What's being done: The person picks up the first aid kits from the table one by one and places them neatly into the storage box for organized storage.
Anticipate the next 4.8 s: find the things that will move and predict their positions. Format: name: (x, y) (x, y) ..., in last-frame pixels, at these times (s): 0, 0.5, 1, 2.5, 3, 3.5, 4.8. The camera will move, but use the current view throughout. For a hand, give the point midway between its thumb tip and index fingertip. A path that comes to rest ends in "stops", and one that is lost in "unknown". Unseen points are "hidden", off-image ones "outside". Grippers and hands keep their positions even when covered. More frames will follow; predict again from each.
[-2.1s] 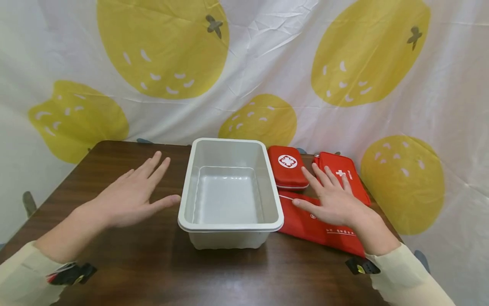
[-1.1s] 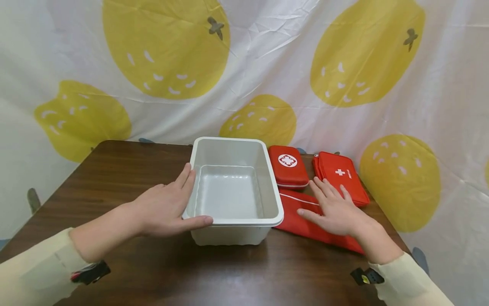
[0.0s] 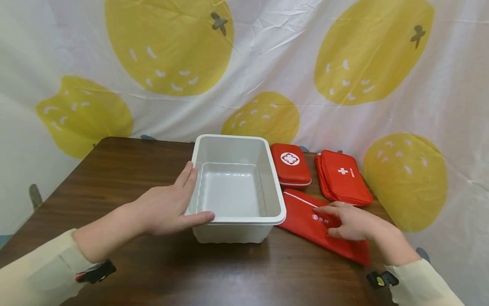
flat red pouch with white stripe: (322, 223) (325, 235) (322, 237) (317, 241) (318, 237) (317, 236) (321, 220)
right hand: (319, 219) (316, 222) (313, 225) (320, 200) (313, 201) (311, 205) (322, 184)

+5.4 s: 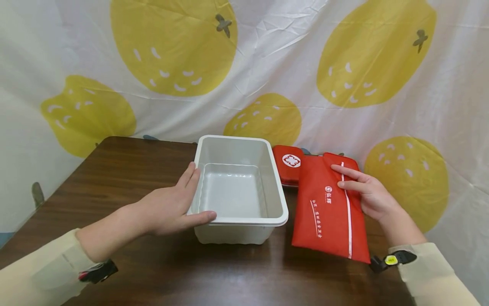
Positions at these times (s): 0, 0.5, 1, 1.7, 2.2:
flat red pouch with white stripe: (329, 204) (331, 189) (314, 171) (270, 152) (247, 147)
right hand: (332, 172) (337, 155) (321, 139) (281, 121) (259, 116)

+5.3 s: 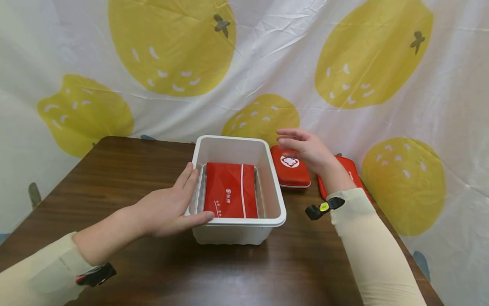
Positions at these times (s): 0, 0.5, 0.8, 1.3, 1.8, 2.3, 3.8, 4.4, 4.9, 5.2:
soft red first aid bag with white cross: (348, 174) (348, 174) (348, 174) (341, 180) (341, 182) (342, 186) (344, 211) stops

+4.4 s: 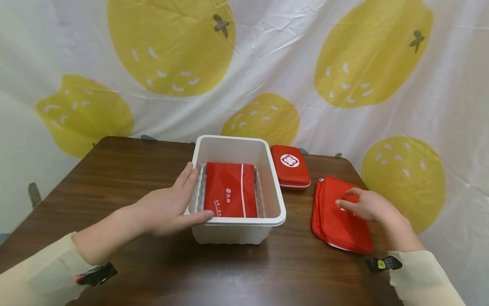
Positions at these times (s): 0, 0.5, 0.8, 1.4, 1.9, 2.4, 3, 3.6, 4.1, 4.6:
soft red first aid bag with white cross: (342, 213) (342, 213) (341, 212) (342, 214) (345, 214) (347, 209) (347, 204) (337, 196) (335, 189) (330, 177)
right hand: (339, 197) (352, 186) (353, 186) (345, 186) (347, 184) (352, 178) (352, 171) (341, 162) (339, 153) (335, 140)

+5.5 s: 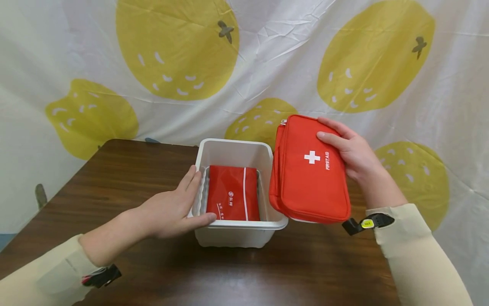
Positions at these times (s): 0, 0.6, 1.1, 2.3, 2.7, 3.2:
soft red first aid bag with white cross: (310, 168) (278, 155) (256, 149) (233, 169) (232, 175) (228, 187)
right hand: (317, 126) (286, 113) (267, 106) (243, 128) (241, 136) (235, 153)

